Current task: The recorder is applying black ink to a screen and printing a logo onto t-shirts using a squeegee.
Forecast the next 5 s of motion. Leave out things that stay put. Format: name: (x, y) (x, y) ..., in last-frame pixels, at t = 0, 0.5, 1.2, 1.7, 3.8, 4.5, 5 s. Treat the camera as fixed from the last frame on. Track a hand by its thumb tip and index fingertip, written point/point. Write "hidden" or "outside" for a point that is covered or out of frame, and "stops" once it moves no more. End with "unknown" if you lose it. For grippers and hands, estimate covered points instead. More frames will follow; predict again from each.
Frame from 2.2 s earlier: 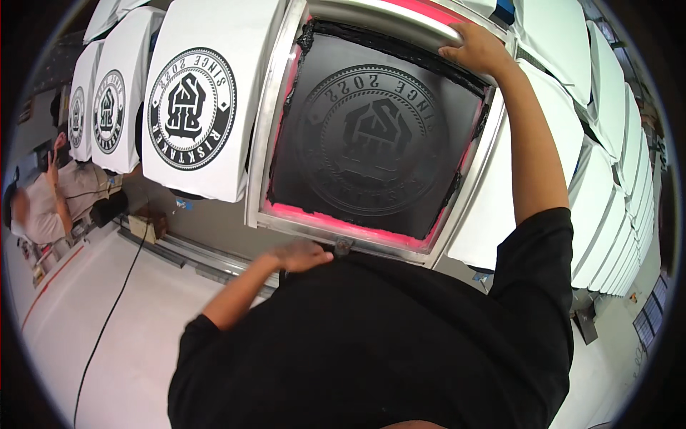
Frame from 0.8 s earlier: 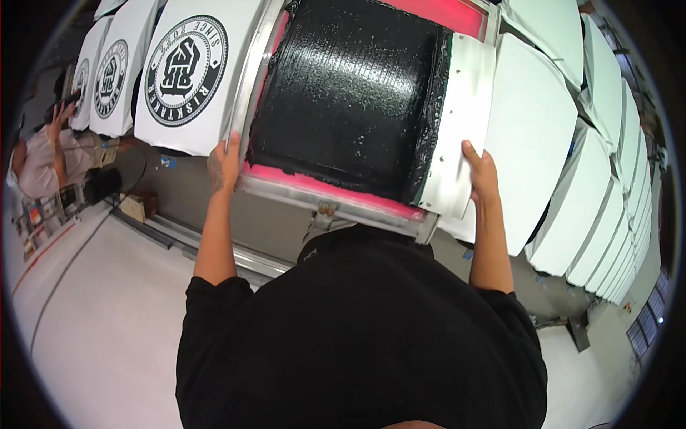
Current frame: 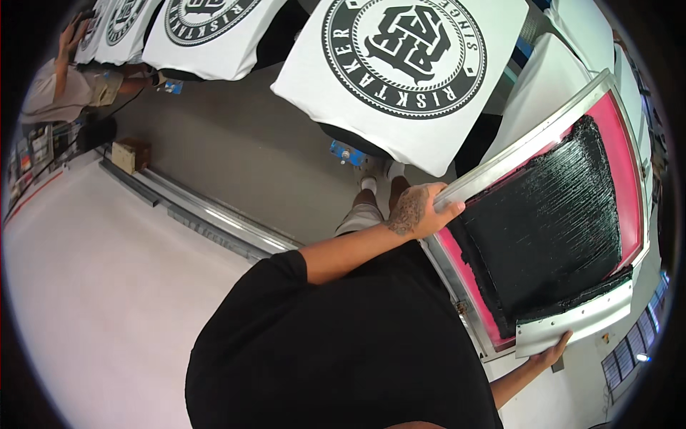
aluminum printing screen with pink mesh: (547, 223) (537, 216) (536, 211) (519, 185) (506, 188) (501, 197) (521, 207)
metal-handled squeegee: (579, 320) (575, 311) (574, 302) (568, 270) (582, 236) (548, 231) (468, 280)
left hand: (462, 206)/(450, 194) (447, 207)/(434, 196) (439, 209)/(427, 200) (445, 204)/(425, 195) (449, 311)/(444, 303) (444, 298)/(429, 299) (456, 278)/(456, 258)
right hand: (570, 332)/(565, 321) (570, 328)/(564, 315) (565, 317)/(560, 303) (563, 282)/(555, 270) (575, 265)/(571, 255) (553, 272)/(563, 259) (493, 312)/(500, 298)

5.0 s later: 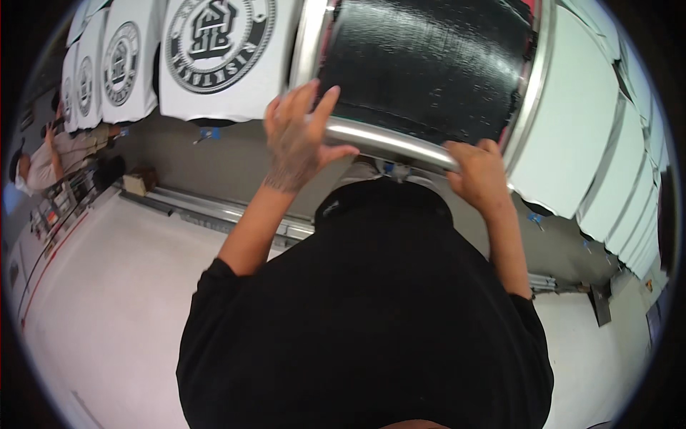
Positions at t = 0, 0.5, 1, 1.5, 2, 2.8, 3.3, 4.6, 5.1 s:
metal-handled squeegee: (391, 143) (402, 158) outside (400, 158) (429, 63) outside outside (427, 11) (410, 146)
left hand: (351, 136)/(324, 113) (321, 141)/(321, 144) outside (319, 138)/(320, 130) (343, 35)/(346, 40) outside (403, 182)/(386, 187) (373, 16)/outside (321, 132)/(321, 111)
right hand: (457, 174)/(451, 150) (484, 192)/(488, 181) (525, 36)/(535, 32) (484, 191)/(485, 176) (515, 111)/(520, 101) (527, 9)/(535, 3) outside (483, 43)/(476, 24) (489, 178)/(493, 164)

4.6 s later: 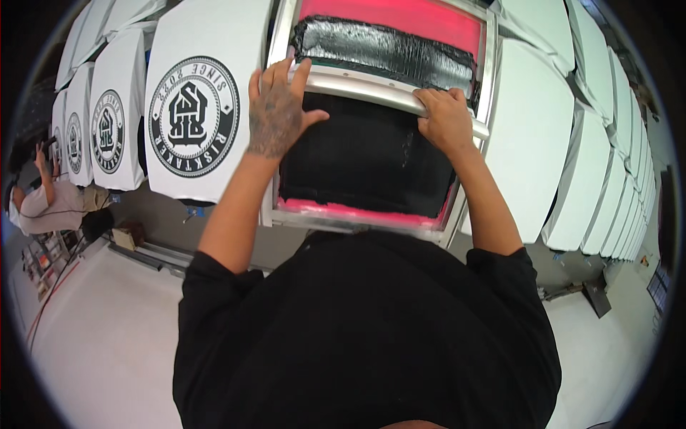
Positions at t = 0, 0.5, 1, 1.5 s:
metal-handled squeegee: (373, 90) (364, 222) (367, 188) (402, 69)
left hand: (324, 108)/(307, 66) (289, 215)/(287, 200) (289, 179)/(295, 173) (316, 61)/(306, 41)
right hand: (427, 113)/(419, 95) (440, 235)/(442, 223) (449, 209)/(446, 199) (470, 96)/(483, 85)

